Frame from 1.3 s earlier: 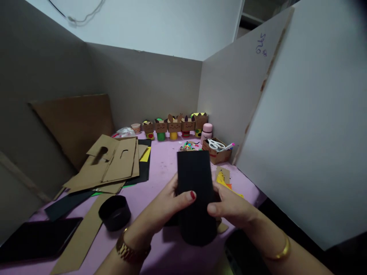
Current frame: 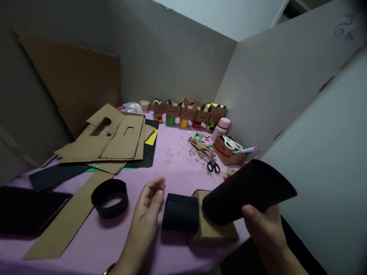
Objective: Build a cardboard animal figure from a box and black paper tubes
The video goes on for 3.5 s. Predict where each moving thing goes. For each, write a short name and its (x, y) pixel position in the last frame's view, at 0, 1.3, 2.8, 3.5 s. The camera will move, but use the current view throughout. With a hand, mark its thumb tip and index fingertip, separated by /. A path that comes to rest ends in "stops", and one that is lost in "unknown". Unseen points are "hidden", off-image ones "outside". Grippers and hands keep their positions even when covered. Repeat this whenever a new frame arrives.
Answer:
left hand: (162, 185)/(162, 180) (168, 190)/(168, 185) (173, 192)/(172, 188) (176, 192)/(176, 187)
right hand: (242, 202)/(250, 169) (226, 198)/(246, 173) (239, 215)/(238, 177) (229, 207)/(227, 188)

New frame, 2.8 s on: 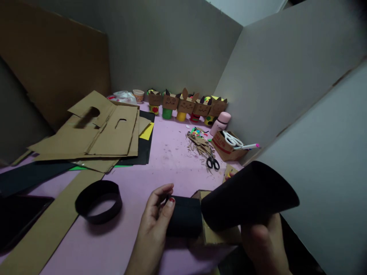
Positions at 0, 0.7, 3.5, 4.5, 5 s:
long black paper tube: (249, 196) (246, 197) (241, 175) (242, 197) (242, 197)
cardboard box head with ears and short black tube: (218, 229) (215, 231) (222, 219) (213, 230) (217, 228)
left hand: (173, 195)/(171, 188) (176, 195)/(175, 188) (274, 205)/(309, 179) (207, 194)/(211, 157) (200, 216)/(200, 167)
right hand: (254, 227)/(244, 178) (238, 214)/(231, 189) (221, 254)/(223, 186) (216, 252)/(222, 193) unknown

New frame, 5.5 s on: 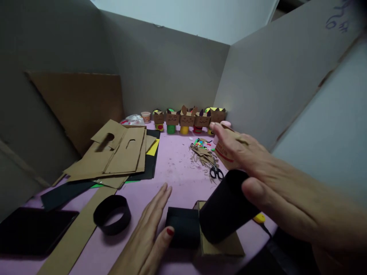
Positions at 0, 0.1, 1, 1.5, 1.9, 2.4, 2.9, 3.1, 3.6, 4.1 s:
long black paper tube: (228, 206) (228, 206) (228, 206) (228, 206) (228, 206) (220, 204) (195, 191) (183, 209) (177, 212) (176, 205)
cardboard box head with ears and short black tube: (220, 239) (220, 239) (220, 239) (220, 239) outside (228, 268) (263, 227) (246, 229) (230, 218) (254, 230)
left hand: (167, 229)/(167, 192) (166, 230)/(166, 193) (154, 238)/(154, 204) (144, 219)/(148, 207) (148, 224)/(150, 209) (144, 226)/(149, 210) (141, 231)/(144, 213) (140, 233)/(143, 216) (138, 235)/(139, 215) (138, 230)/(139, 213)
right hand: (228, 196)/(211, 137) (212, 199)/(196, 148) outside/(269, 201) (227, 269)/(242, 206) (220, 263)/(229, 195) (221, 269)/(225, 193) (242, 223)/(221, 158) (237, 228)/(203, 168) (230, 238)/(197, 174) (300, 242)/(304, 159)

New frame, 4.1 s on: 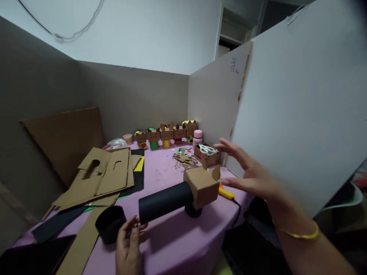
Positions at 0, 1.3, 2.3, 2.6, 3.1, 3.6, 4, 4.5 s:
cardboard box head with ears and short black tube: (202, 186) (201, 193) (207, 192) (206, 193) (204, 195) stops
black paper ring: (111, 225) (111, 225) (145, 220) (152, 218) (151, 224) stops
left hand: (137, 224)/(136, 218) (127, 233)/(128, 226) (155, 220)/(128, 205) (162, 215)/(127, 208) (162, 219)/(126, 210) (150, 223)/(143, 209) stops
right hand: (220, 183)/(218, 144) (208, 206)/(211, 167) (210, 200)/(216, 173) (208, 204)/(216, 174) (208, 211)/(212, 174) (214, 211)/(211, 178) (214, 215)/(215, 186) (211, 215)/(213, 185)

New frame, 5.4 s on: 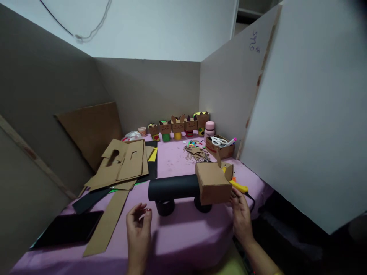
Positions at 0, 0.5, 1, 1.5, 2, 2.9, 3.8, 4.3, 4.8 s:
left hand: (149, 209)/(143, 205) (150, 206)/(148, 195) (149, 205)/(153, 197) (172, 207)/(159, 188) (172, 210)/(154, 193) (155, 207)/(153, 198) (156, 205)/(157, 207) (198, 192)/(188, 168) (200, 199)/(193, 174)
right hand: (234, 196)/(231, 187) (234, 197)/(229, 190) (234, 197)/(228, 189) (221, 197)/(226, 166) (217, 198)/(217, 170) (221, 195)/(222, 167) (222, 193)/(218, 169) (223, 194)/(218, 167) (222, 194)/(218, 166)

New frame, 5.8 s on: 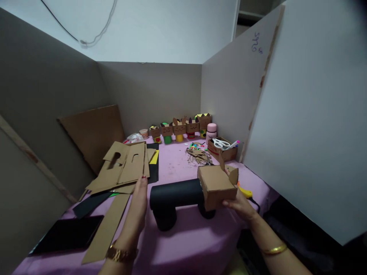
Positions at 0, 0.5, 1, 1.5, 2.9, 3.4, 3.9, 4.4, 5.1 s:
left hand: (146, 177)/(145, 174) (153, 178)/(157, 173) (151, 178)/(156, 172) (149, 178)/(155, 172) (149, 180)/(158, 177) (148, 181)/(157, 176) (149, 181)/(157, 176) (148, 180)/(156, 176) (135, 188)/(149, 182)
right hand: (223, 202)/(222, 169) (224, 202)/(217, 180) (223, 204)/(216, 181) (223, 204)/(216, 183) (219, 203)/(214, 186) (219, 202)/(212, 186) (219, 202)/(211, 188) (222, 203)/(213, 186) (223, 200)/(216, 174)

